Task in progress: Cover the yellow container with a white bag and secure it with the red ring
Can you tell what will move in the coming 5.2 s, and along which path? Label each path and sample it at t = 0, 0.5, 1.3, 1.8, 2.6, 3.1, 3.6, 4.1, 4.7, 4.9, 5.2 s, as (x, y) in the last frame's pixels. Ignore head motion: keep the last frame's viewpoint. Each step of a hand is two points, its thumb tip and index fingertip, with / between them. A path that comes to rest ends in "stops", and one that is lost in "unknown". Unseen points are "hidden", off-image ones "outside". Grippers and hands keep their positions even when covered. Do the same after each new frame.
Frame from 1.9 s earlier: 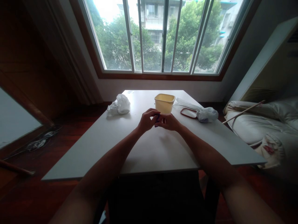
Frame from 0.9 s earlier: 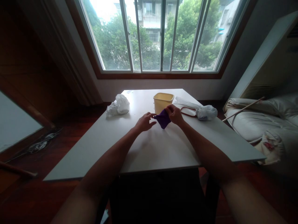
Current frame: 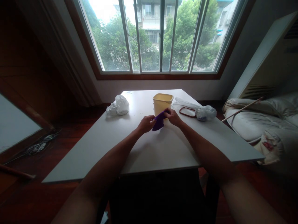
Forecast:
purple cloth: (159, 122) (162, 124) (161, 120) (159, 118) (158, 119) (158, 119) (159, 117) (162, 115) (164, 121) (160, 124) (162, 123)
yellow plastic container: (163, 103) (163, 103) (163, 103) (163, 103) (163, 103) (163, 103) (163, 103) (162, 103) (158, 109) (153, 111) (152, 111)
left hand: (155, 120)/(155, 123) (159, 119)/(156, 115) (156, 115)/(155, 112) (156, 118)/(156, 115) (155, 117)/(154, 114) (153, 115)/(152, 112) (154, 117)/(153, 114) (156, 116)/(155, 118) (155, 121)/(145, 105) stops
right hand: (163, 113)/(163, 113) (161, 115)/(162, 112) (163, 114)/(162, 112) (161, 116)/(162, 112) (163, 114)/(161, 113) (164, 116)/(160, 113) (164, 114)/(162, 111) (167, 108)/(167, 108) (167, 115)/(167, 115) (165, 117)/(165, 118) (167, 116)/(168, 116)

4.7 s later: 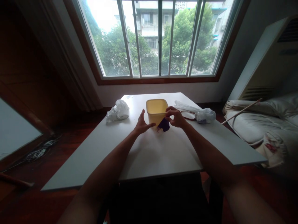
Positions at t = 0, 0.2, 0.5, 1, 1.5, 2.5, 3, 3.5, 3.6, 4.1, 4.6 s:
purple cloth: (164, 125) (160, 128) (162, 127) (183, 115) hidden hidden hidden (159, 132) (159, 131) hidden hidden
yellow plastic container: (157, 113) (153, 115) (152, 115) (156, 118) (157, 120) (159, 123) (159, 122) (159, 122) (160, 121) stops
left hand: (154, 125)/(144, 109) (152, 126)/(141, 106) (151, 126)/(142, 108) (152, 127)/(148, 109) (152, 127)/(150, 110) (154, 127)/(156, 115) (155, 127)/(156, 115) (156, 128)/(155, 113) (155, 128)/(153, 112) (156, 127)/(155, 112) (157, 127)/(155, 111)
right hand: (167, 118)/(167, 118) (164, 121)/(165, 122) (166, 120)/(167, 120) (184, 109)/(186, 108) (167, 115)/(167, 112) (157, 132)/(157, 133) (158, 133)/(155, 136) (159, 133)/(157, 135) (159, 132)/(156, 135) (156, 122)/(152, 121) unknown

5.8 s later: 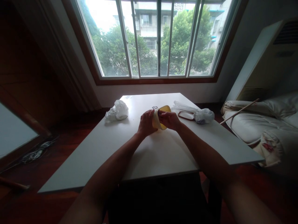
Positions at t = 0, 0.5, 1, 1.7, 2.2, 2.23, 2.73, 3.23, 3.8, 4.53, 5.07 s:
purple cloth: (161, 113) (162, 112) (165, 111) (166, 113) (165, 115) (165, 116) (163, 119) (173, 115) (172, 113) (169, 116) hidden
yellow plastic container: (160, 118) (159, 118) (158, 118) (158, 119) (157, 119) (157, 119) (154, 118) (153, 115) (154, 113) (154, 115) (161, 112)
left hand: (156, 126)/(154, 110) (156, 125)/(155, 109) (157, 126)/(156, 108) (156, 128)/(156, 108) (156, 128)/(157, 110) (156, 128)/(158, 110) (153, 126)/(153, 108) (151, 125)/(147, 106) (153, 124)/(144, 106) (155, 123)/(142, 107) (132, 116)/(128, 115)
right hand: (163, 115)/(158, 112) (164, 113)/(162, 110) (164, 109)/(164, 108) (169, 120)/(162, 120) (167, 127)/(165, 127) (167, 127)/(165, 127) (169, 125)/(162, 126) (179, 111)/(175, 109) (172, 117)/(169, 112) (163, 116)/(162, 112) (167, 111)/(168, 107)

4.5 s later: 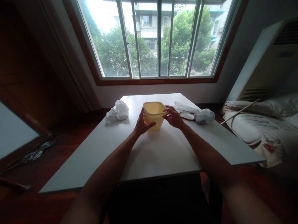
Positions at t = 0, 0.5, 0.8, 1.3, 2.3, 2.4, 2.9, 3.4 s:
yellow plastic container: (154, 116) (161, 113) stops
white plastic bag: (118, 111) (118, 111) (118, 111) (121, 115) (145, 118) (149, 119) (145, 123) (147, 119)
left hand: (155, 124)/(142, 107) (133, 116)/(129, 115) (132, 119)/(129, 119) (137, 122)/(134, 125) (151, 121)/(150, 122) (146, 118)/(146, 119) (127, 110)/(125, 111) (120, 107)/(119, 109)
right hand: (163, 116)/(163, 112) (168, 111)/(169, 107) (168, 110)/(169, 104) (163, 115)/(160, 113) (163, 120)/(160, 117) (165, 121)/(162, 118) (172, 119)/(170, 117) (173, 115)/(173, 114)

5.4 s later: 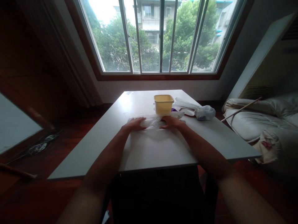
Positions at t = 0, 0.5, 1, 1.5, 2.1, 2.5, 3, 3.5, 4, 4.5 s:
white plastic bag: (154, 123) (152, 120) (154, 115) (163, 112) (164, 113) (159, 118) (158, 124) (159, 118) (154, 119) (143, 117)
left hand: (147, 128)/(146, 119) (141, 116)/(139, 112) (132, 115)/(129, 116) (128, 108)/(126, 109) (135, 109)/(135, 112) (136, 113)/(132, 111) (139, 117)/(138, 118) (135, 113)/(133, 112) (148, 120)/(145, 112) (151, 114)/(151, 116)
right hand: (160, 129)/(162, 122) (162, 120)/(165, 121) (176, 103)/(177, 104) (191, 101)/(192, 100) (196, 100)/(195, 99) (192, 99)/(192, 98) unknown

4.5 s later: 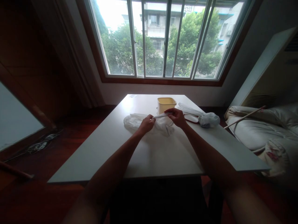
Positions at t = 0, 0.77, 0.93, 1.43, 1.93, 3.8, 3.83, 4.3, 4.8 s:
yellow plastic container: (166, 106) (166, 106) (166, 106) (166, 106) hidden (159, 119) (159, 119) (158, 118) (159, 123)
white plastic bag: (147, 122) (159, 124) (165, 125) (179, 119) (181, 119) (170, 129) (171, 130) (173, 125) (170, 119)
left hand: (155, 119)/(155, 121) (147, 118)/(148, 116) (158, 119)/(159, 116) (162, 110)/(151, 101) unknown
right hand: (166, 114)/(166, 111) (168, 117)/(168, 109) (164, 119)/(164, 110) (183, 107)/(182, 108) (186, 107)/(185, 108) (158, 120)/(156, 113) (159, 120)/(156, 112) (169, 114)/(170, 115) (165, 102)/(165, 106)

